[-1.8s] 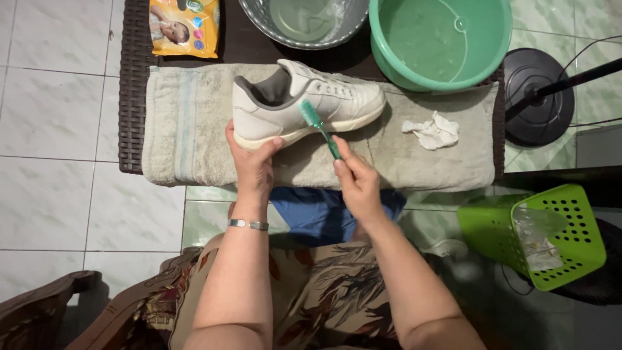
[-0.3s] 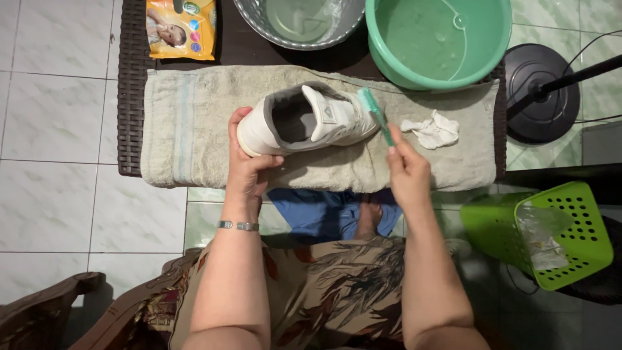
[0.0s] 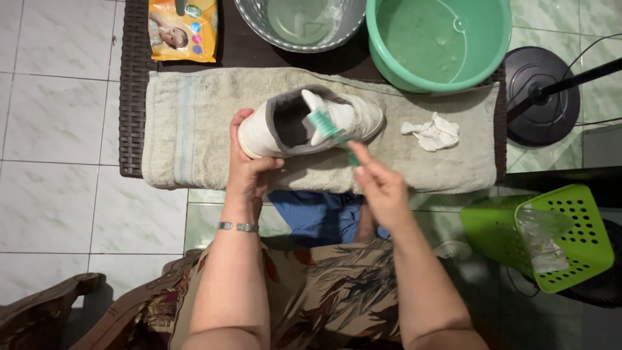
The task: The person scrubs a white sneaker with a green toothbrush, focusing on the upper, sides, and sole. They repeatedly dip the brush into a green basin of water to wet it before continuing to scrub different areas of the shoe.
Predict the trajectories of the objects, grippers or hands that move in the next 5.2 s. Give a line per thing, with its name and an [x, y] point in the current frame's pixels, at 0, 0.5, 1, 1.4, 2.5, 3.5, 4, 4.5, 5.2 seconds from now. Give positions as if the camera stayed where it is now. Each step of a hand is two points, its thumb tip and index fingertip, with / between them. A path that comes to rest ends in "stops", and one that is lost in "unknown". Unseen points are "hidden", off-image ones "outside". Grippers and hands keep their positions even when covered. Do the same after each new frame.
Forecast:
white sneaker: [309, 122] [312, 134] [315, 140] [317, 145] [323, 156] [318, 150] [318, 147] [318, 147] [327, 160]
green toothbrush: [340, 141] [373, 123] [373, 132] [356, 155] [397, 132] [379, 133] [375, 131] [358, 131] [360, 139]
left hand: [286, 164]/[246, 111] [286, 172]/[256, 118] [259, 147]/[271, 112] [265, 147]/[274, 117] [273, 156]/[282, 127] [266, 148]/[275, 123] [262, 143]/[272, 120] [264, 147]/[274, 122] [286, 151]/[294, 131]
right hand: [355, 168]/[348, 149] [385, 152]/[385, 125] [384, 159]/[373, 158] [371, 177]/[360, 161] [384, 173]/[372, 145] [379, 156]/[374, 134] [392, 163]/[390, 142] [358, 171]/[349, 148] [379, 171]/[371, 144]

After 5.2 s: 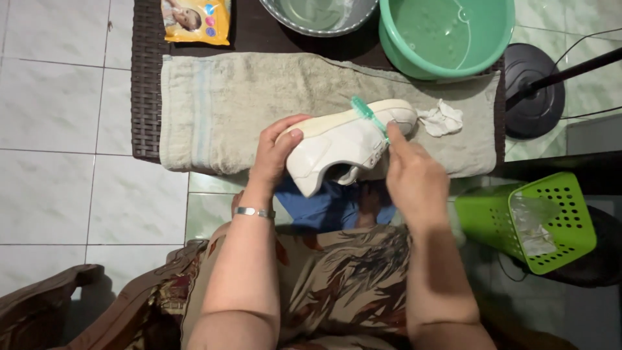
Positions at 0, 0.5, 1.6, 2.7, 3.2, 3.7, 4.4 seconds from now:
white sneaker: [342, 142] [346, 140] [342, 134] [332, 115] [330, 102] [331, 105] [324, 96]
green toothbrush: [376, 121] [329, 141] [343, 140] [379, 113] [385, 104] [380, 112] [372, 103]
left hand: [304, 132]/[310, 114] [282, 124]/[307, 118] [289, 119]/[289, 115] [271, 105]/[280, 100] [309, 140]/[272, 93] [313, 141]/[276, 94] [290, 122]/[268, 98]
right hand: [394, 151]/[386, 125] [352, 180]/[336, 146] [374, 154]/[363, 131] [401, 136]/[401, 116] [376, 139]/[375, 119] [390, 136]/[388, 114] [373, 138]/[369, 124]

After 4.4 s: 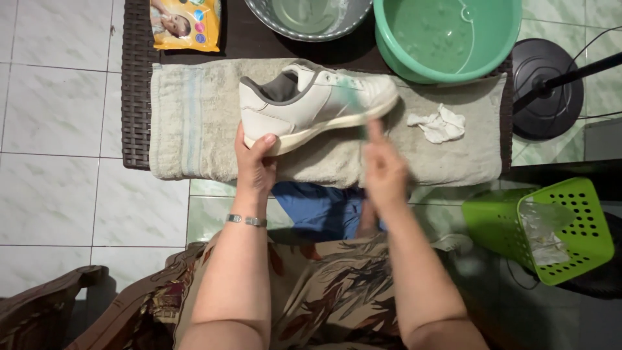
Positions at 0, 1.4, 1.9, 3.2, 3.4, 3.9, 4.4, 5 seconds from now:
white sneaker: [313, 105] [309, 93] [313, 94] [321, 133] [325, 134] [332, 124] [328, 112] [243, 106]
green toothbrush: [362, 112] [364, 113] [401, 75] [313, 125] [348, 87] [403, 114] [421, 102] [319, 160]
left hand: [276, 133]/[256, 108] [277, 127]/[255, 109] [280, 130]/[256, 114] [314, 165]/[288, 110] [310, 166]/[288, 113] [322, 165]/[278, 103] [309, 138]/[298, 123] [218, 125]/[243, 99]
right hand: [364, 148]/[359, 134] [368, 151]/[364, 126] [407, 119]/[413, 92] [351, 126]/[333, 106] [372, 83]/[371, 80] [416, 129]/[414, 114] [428, 129]/[418, 125] [334, 174]/[328, 156]

